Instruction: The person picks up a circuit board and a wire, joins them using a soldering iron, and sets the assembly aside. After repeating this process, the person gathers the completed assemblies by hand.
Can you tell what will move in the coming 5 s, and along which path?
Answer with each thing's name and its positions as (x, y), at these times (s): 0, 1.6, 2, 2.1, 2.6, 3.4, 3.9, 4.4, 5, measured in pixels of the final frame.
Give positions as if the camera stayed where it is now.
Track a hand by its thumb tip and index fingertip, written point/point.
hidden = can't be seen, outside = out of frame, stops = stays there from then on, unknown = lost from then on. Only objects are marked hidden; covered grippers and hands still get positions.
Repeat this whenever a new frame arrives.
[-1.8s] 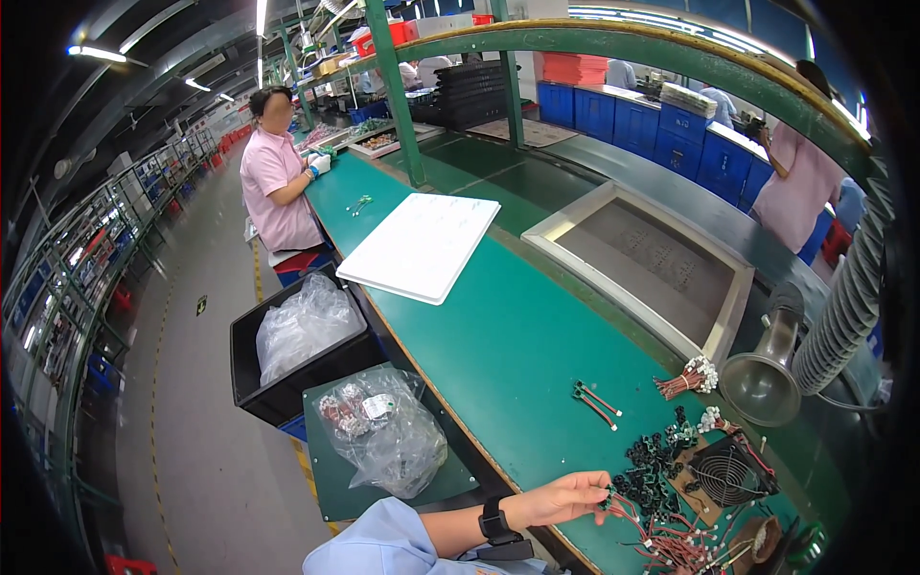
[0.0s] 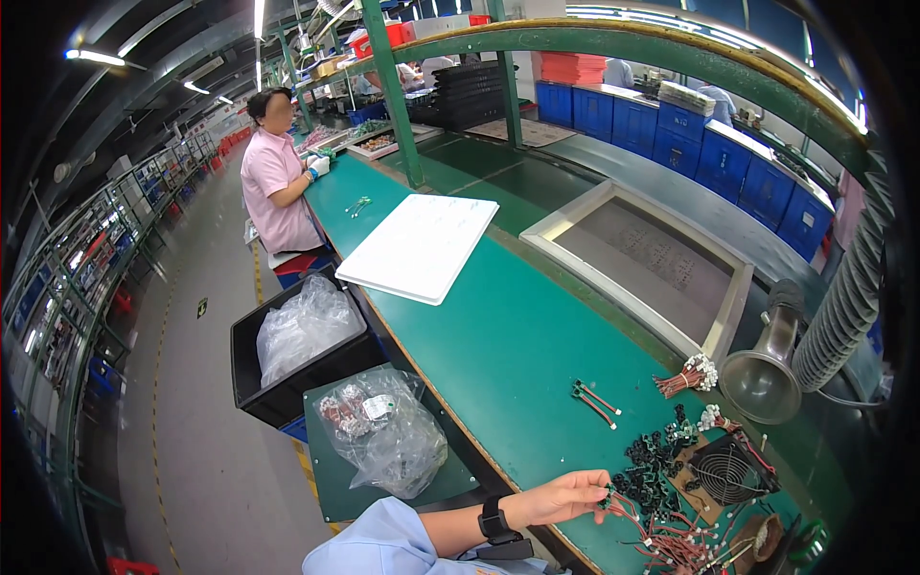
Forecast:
right hand: (684, 569)/(690, 571) (680, 548)/(688, 551) (686, 557)/(694, 560) (686, 558)/(694, 561) (684, 564)/(692, 569) (684, 565)/(691, 568) (685, 569)/(692, 571) (669, 540)/(687, 537) outside

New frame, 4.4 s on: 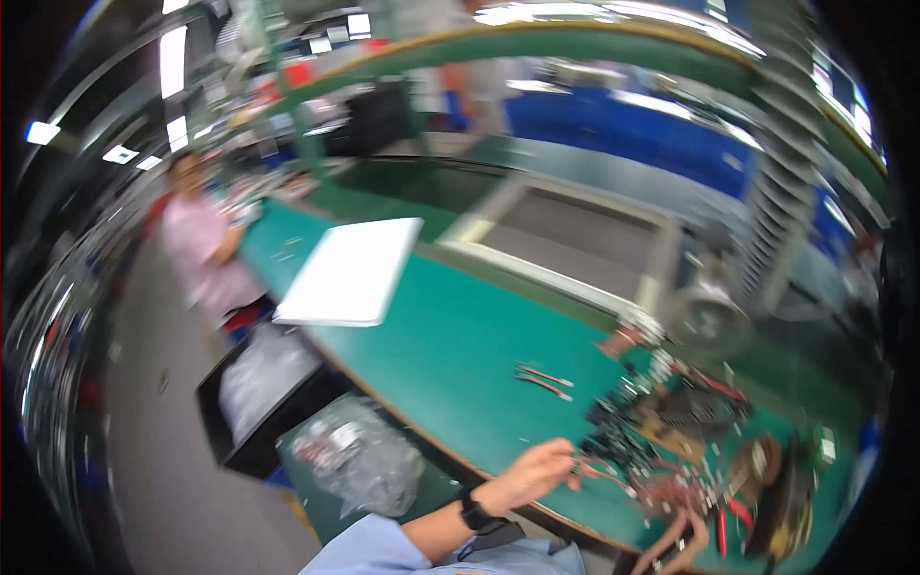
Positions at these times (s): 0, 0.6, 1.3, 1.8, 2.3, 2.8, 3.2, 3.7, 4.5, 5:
black soldering iron: (681, 539) (732, 522) (621, 558) (620, 555) (620, 554) (620, 553) (617, 556) (701, 550) (701, 528) (659, 531)
small green circuit board with red wires: (578, 463) (590, 458) (608, 466) (608, 468) (609, 468) (609, 469) (608, 468) (606, 466) (625, 532) (579, 471)
left hand: (562, 456)/(567, 457) (586, 457)/(583, 456) (604, 467)/(597, 467) (606, 474)/(602, 469) (605, 474)/(601, 469) (605, 476)/(600, 471) (604, 473)/(602, 470) (601, 466)/(598, 467) (615, 537)/(622, 526) (575, 482)/(579, 468)
right hand: (657, 483)/(675, 474) (723, 514)/(754, 503) outside/(625, 556) outside/(625, 553) unknown

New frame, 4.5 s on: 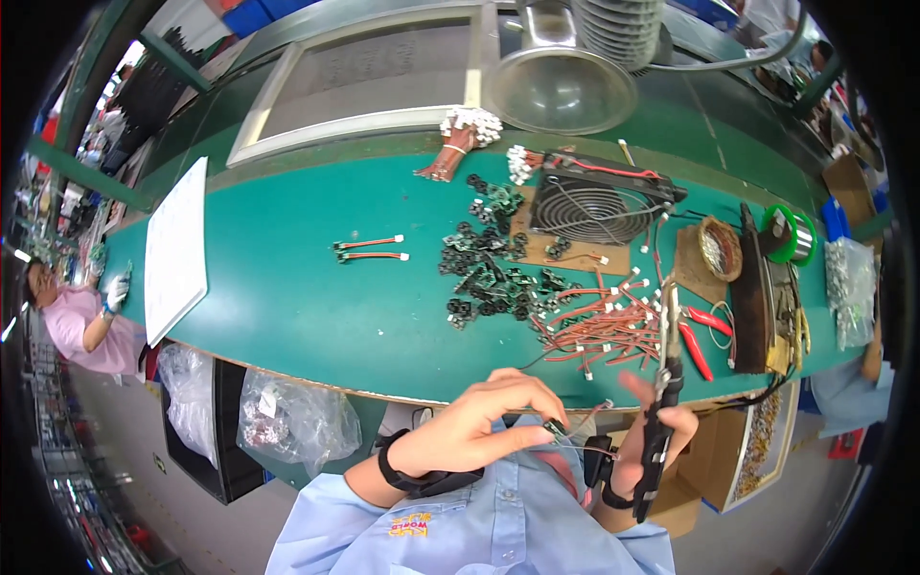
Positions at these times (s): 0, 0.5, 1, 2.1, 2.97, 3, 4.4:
black soldering iron: (667, 391) (611, 397) (651, 385) (646, 383) (607, 402) (609, 401) (619, 384)
small green circuit board with red wires: (555, 430) (459, 362) (343, 263) stops
left hand: (547, 436)/(550, 418) (464, 375)/(458, 356) (331, 295)/(317, 272) (508, 336)/(514, 330) (494, 415)/(500, 411) (492, 411)/(498, 406) (458, 327)/(456, 308)
right hand: (623, 443)/(667, 412) (569, 432)/(603, 425) (615, 403)/(639, 398) (612, 398)/(630, 393) (565, 440)/(591, 428) (566, 437)/(592, 425) (572, 415)/(603, 406)

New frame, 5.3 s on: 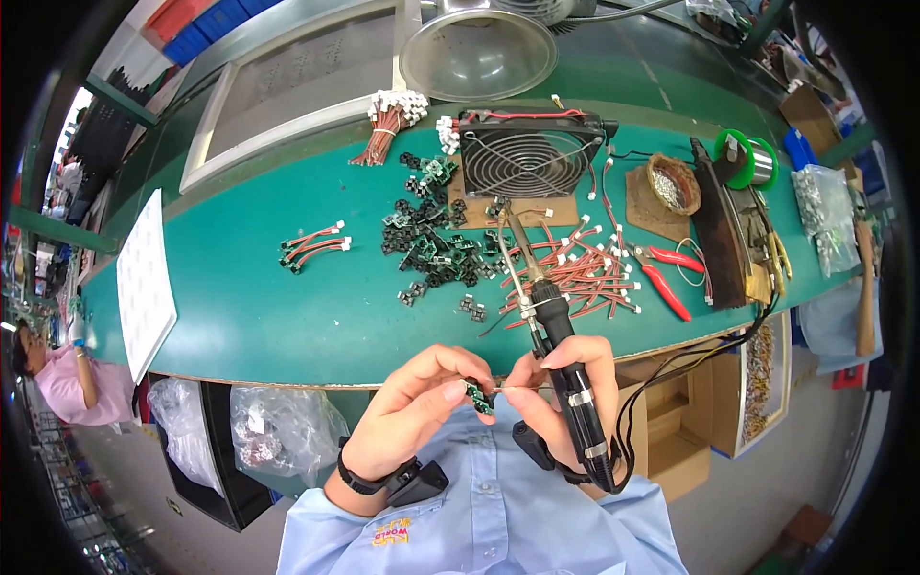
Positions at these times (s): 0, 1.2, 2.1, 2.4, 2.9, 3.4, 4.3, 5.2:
black soldering iron: (553, 322) (540, 330) (541, 330) (542, 331) (542, 334) (541, 336) (545, 334) (544, 329)
red wire with white connector: (502, 388) (494, 400) (495, 403) (496, 405) (499, 405) (501, 408) (506, 406) (506, 403)
right hand: (508, 396)/(552, 359) (490, 405)/(527, 377) (493, 406)/(531, 377) (494, 408)/(532, 379) (495, 412)/(534, 382) (493, 413)/(535, 385) (498, 412)/(539, 384) (500, 407)/(538, 381)

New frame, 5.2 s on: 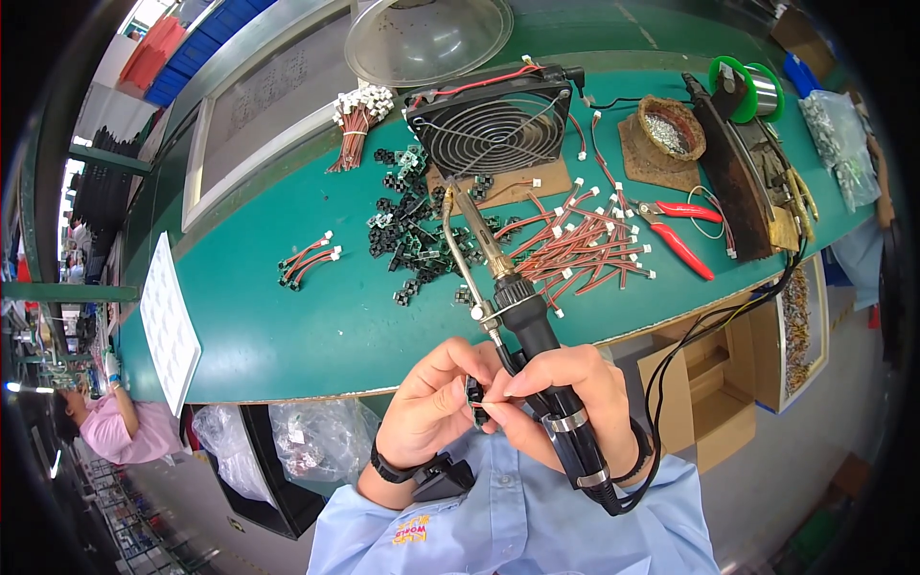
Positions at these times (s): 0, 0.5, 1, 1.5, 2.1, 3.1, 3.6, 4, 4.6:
black soldering iron: (526, 316) (524, 316) (523, 314) (524, 314) (524, 317) (566, 407) (560, 410) stops
small green circuit board: (476, 401) (477, 401) (478, 399) (480, 400) (482, 405) (448, 339) stops
red wire with white connector: (492, 402) (491, 404) (493, 401) (496, 401) (500, 403) (481, 296) stops
left hand: (451, 382)/(477, 378) (451, 379)/(477, 374) (451, 376)/(477, 373) (454, 378)/(478, 375) (459, 388)/(482, 380) (431, 336)/(432, 339) (434, 336)/(437, 337) stops
right hand: (490, 406)/(521, 378) (492, 409)/(518, 381) (491, 403)/(515, 381) (500, 410)/(513, 379) (500, 407)/(522, 382) (553, 458)/(572, 409) (552, 450)/(554, 420) stops

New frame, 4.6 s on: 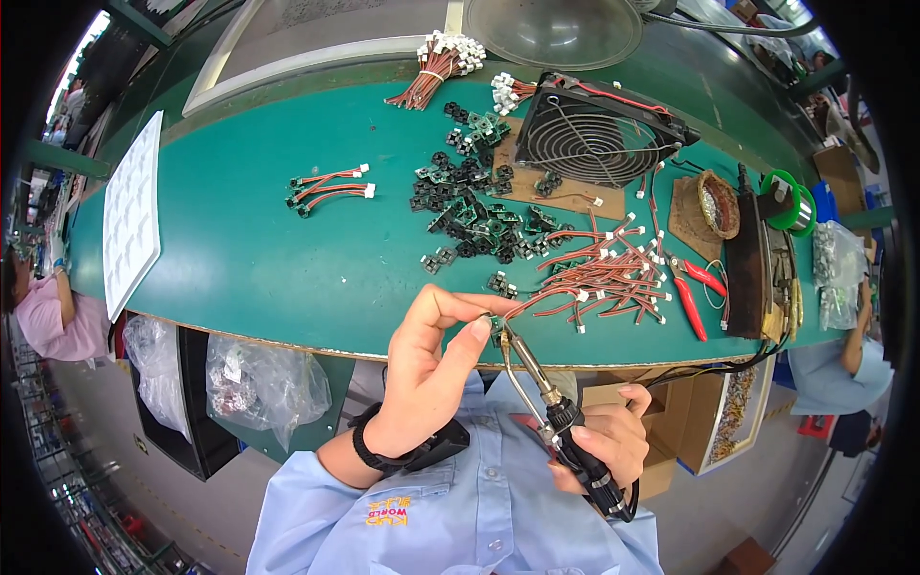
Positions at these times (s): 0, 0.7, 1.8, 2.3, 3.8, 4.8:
black soldering iron: (566, 423) (637, 407) (642, 305) (624, 304) (633, 322) (617, 328)
small green circuit board: (494, 329) (500, 333) (459, 324) (462, 336) (493, 331) (530, 357)
red wire with white connector: (542, 296) (549, 306) (500, 284) (509, 313) (537, 323) (563, 355)
red wire with white connector: hidden hidden hidden hidden (577, 352) (547, 386)
left hand: (483, 323)/(479, 321) (481, 319)/(480, 322) (442, 319)/(448, 317) (446, 327)/(450, 319) (489, 344)/(489, 317) (516, 347)/(531, 325)
right hand: (544, 457)/(570, 432) (606, 429)/(645, 398) (624, 331)/(628, 312) (616, 331)/(617, 312) (582, 353)/(635, 333) (551, 390)/(609, 354)

